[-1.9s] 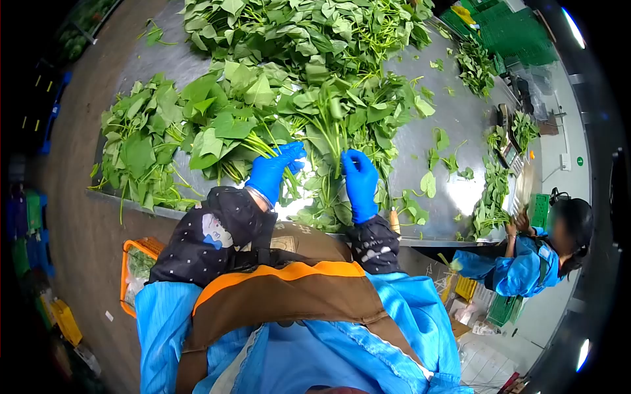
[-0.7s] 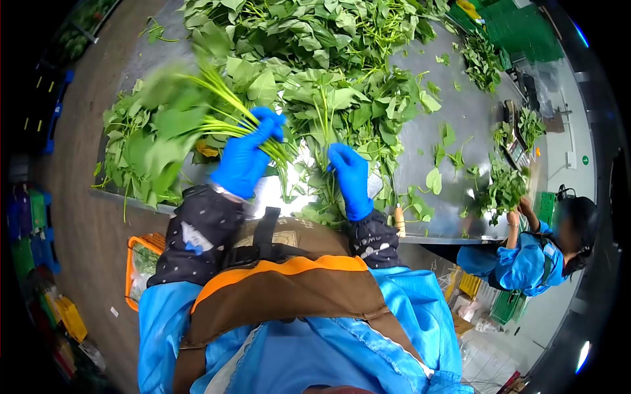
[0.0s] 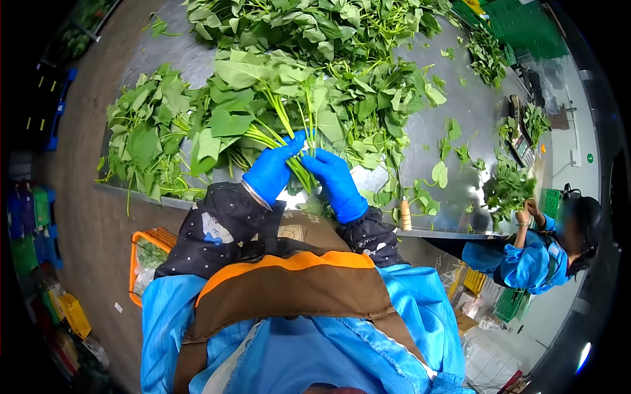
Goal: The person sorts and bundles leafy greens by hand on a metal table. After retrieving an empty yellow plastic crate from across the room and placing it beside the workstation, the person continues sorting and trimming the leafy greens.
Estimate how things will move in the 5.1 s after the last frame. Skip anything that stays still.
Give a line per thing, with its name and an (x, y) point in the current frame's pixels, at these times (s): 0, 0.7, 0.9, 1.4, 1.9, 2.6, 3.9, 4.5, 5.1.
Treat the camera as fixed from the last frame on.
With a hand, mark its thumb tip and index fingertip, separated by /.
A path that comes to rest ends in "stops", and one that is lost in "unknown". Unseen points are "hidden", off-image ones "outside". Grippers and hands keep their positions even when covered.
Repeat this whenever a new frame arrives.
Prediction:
bunch of leafy green stems: (254, 120) (252, 119) (253, 116) (226, 107) (213, 120) (201, 127) (230, 118) (187, 110) (222, 110)
left hand: (295, 139)/(307, 134) (303, 144)/(306, 138) (303, 149)/(310, 148) (245, 113)/(252, 105) (249, 148)/(263, 146) (257, 148)/(264, 138) (254, 147)/(269, 139) (229, 119)/(235, 108) (258, 132)/(264, 124)
right hand: (308, 160)/(300, 157) (303, 169)/(311, 156) (299, 179)/(306, 166) (332, 180)/(325, 173) (266, 198)/(261, 191) (301, 151)/(300, 152) (258, 159)/(259, 157) (309, 87)/(310, 100) (274, 152)/(270, 148)

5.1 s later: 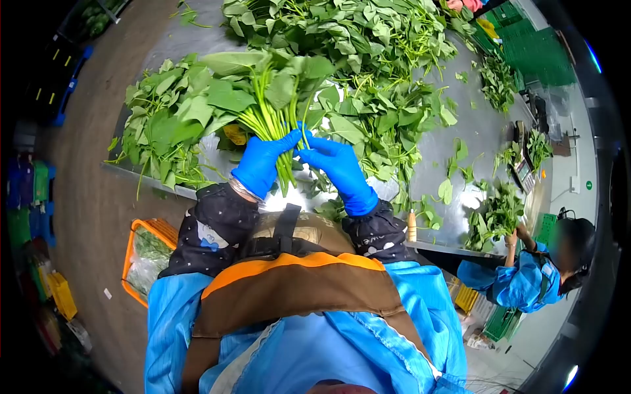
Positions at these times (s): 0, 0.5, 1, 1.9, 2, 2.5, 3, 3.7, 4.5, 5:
bunch of leafy green stems: (261, 106) (254, 105) (277, 93) (483, 186) (461, 175) (501, 182) (513, 165) (472, 161) (484, 163) (484, 163)
left hand: (294, 132)/(299, 125) (288, 129)/(292, 123) (315, 120)/(325, 111) (426, 197)/(424, 195) (418, 194)/(416, 192) (414, 193)/(413, 193) (409, 196)/(408, 196) (413, 194)/(410, 194) (398, 187)/(398, 184) (269, 120)/(225, 119)
right hand: (308, 154)/(303, 149) (312, 150)/(307, 148) (319, 178)/(346, 145) (475, 194)/(470, 194) (457, 205)/(450, 204) (496, 185)/(492, 186) (506, 174)/(503, 176) (482, 195)/(482, 190) (450, 181)/(445, 176) (296, 147)/(293, 124)

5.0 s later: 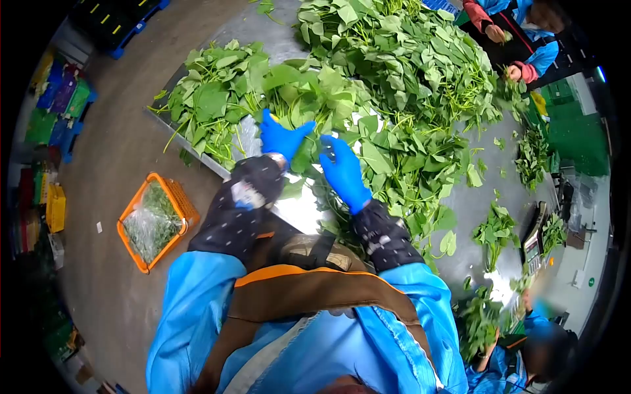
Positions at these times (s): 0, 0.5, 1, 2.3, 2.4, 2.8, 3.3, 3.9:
bunch of leafy green stems: hidden hidden hidden (423, 155) (394, 145) (245, 66) (256, 96) (318, 113)
left hand: (307, 126)/(269, 111) (268, 121)/(283, 120) (319, 169)/(324, 166) (342, 187)/(328, 191) (363, 178)/(367, 169) (248, 74)/(270, 76) (292, 110)/(301, 114) (345, 147)/(350, 151)
right hand: (322, 157)/(327, 136) (375, 157)/(383, 150) (372, 159)/(371, 161) (392, 187)/(386, 183) (370, 191)/(367, 190) (349, 209)/(350, 201) (389, 127)/(387, 140) (400, 129)/(394, 140)

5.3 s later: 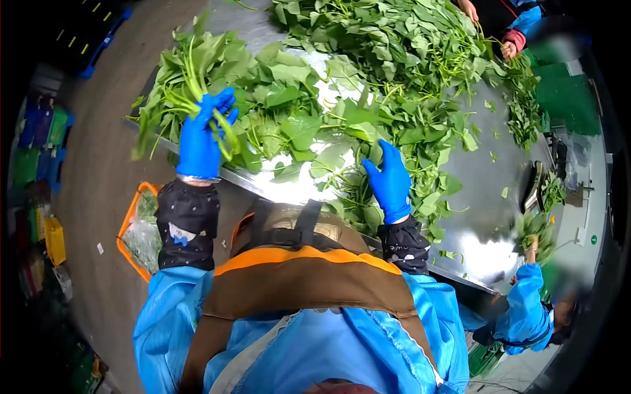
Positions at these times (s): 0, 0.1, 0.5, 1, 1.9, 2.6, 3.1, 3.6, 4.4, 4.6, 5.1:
bunch of leafy green stems: (192, 91) (176, 101) (164, 131) (217, 161) (260, 98) (250, 97) (252, 98) (211, 98) (255, 102) (210, 105) (231, 112)
left hand: (207, 99)/(222, 92) (188, 112)/(202, 111) (183, 139)/(195, 130) (240, 184)/(249, 197) (294, 122)/(290, 138) (279, 123)/(289, 127) (284, 130)/(293, 128) (249, 111)/(255, 117) (277, 131)/(293, 134) (233, 120)/(254, 124) (262, 122)/(276, 124)
right hand: (367, 162)/(381, 142) (337, 155)/(344, 129) (368, 139)/(366, 125) (289, 140)/(299, 140) (311, 181)/(321, 180) (324, 127)/(302, 128) (311, 137)/(303, 130) (327, 170)/(328, 148) (283, 170)/(290, 170) (320, 128)/(326, 130) (377, 126)/(361, 123)

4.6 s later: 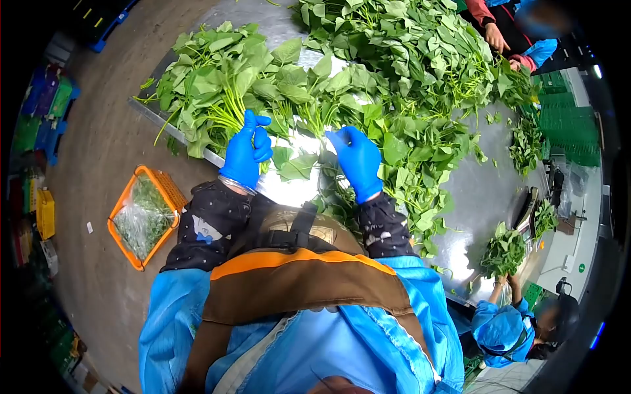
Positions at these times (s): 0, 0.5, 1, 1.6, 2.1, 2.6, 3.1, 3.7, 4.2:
bunch of leafy green stems: (229, 98) (248, 108) (256, 104) (271, 109) (217, 109) (239, 85) (267, 105) (256, 105) (271, 115)
left hand: (250, 117)/(271, 124) (280, 124)/(293, 126) (293, 127)/(302, 121) (303, 127)/(325, 133) (246, 121)/(264, 114) (277, 116)/(288, 114) (310, 148)/(317, 145) (284, 143)/(287, 139) (316, 146)/(328, 139)
right hand: (336, 136)/(340, 139) (395, 143)/(379, 139) (454, 150)/(436, 141) (316, 165)/(312, 160) (314, 114)/(327, 89) (357, 93)/(339, 93) (326, 139)/(328, 146) (399, 121)/(390, 124) (360, 127)/(363, 123)

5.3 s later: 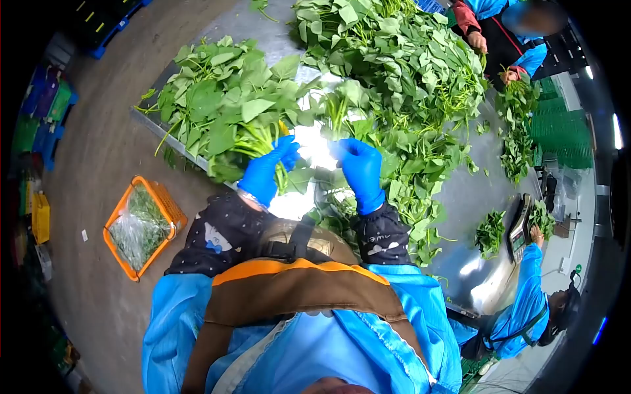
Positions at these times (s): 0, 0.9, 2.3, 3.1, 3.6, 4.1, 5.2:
bunch of leafy green stems: (251, 130) (259, 130) (231, 126) (287, 105) (252, 71) (266, 104) (270, 98)
left hand: (285, 143)/(294, 137) (273, 143)/(288, 139) (256, 131)/(264, 125) (310, 132)/(308, 138) (274, 93)/(287, 95) (289, 123)/(297, 122) (288, 114)/(295, 113)
right hand: (332, 146)/(334, 148) (307, 156)/(293, 152) (336, 126)/(338, 126) (310, 144)/(315, 140) (330, 180)/(332, 167) (359, 139)/(347, 143) (325, 166)/(324, 159)

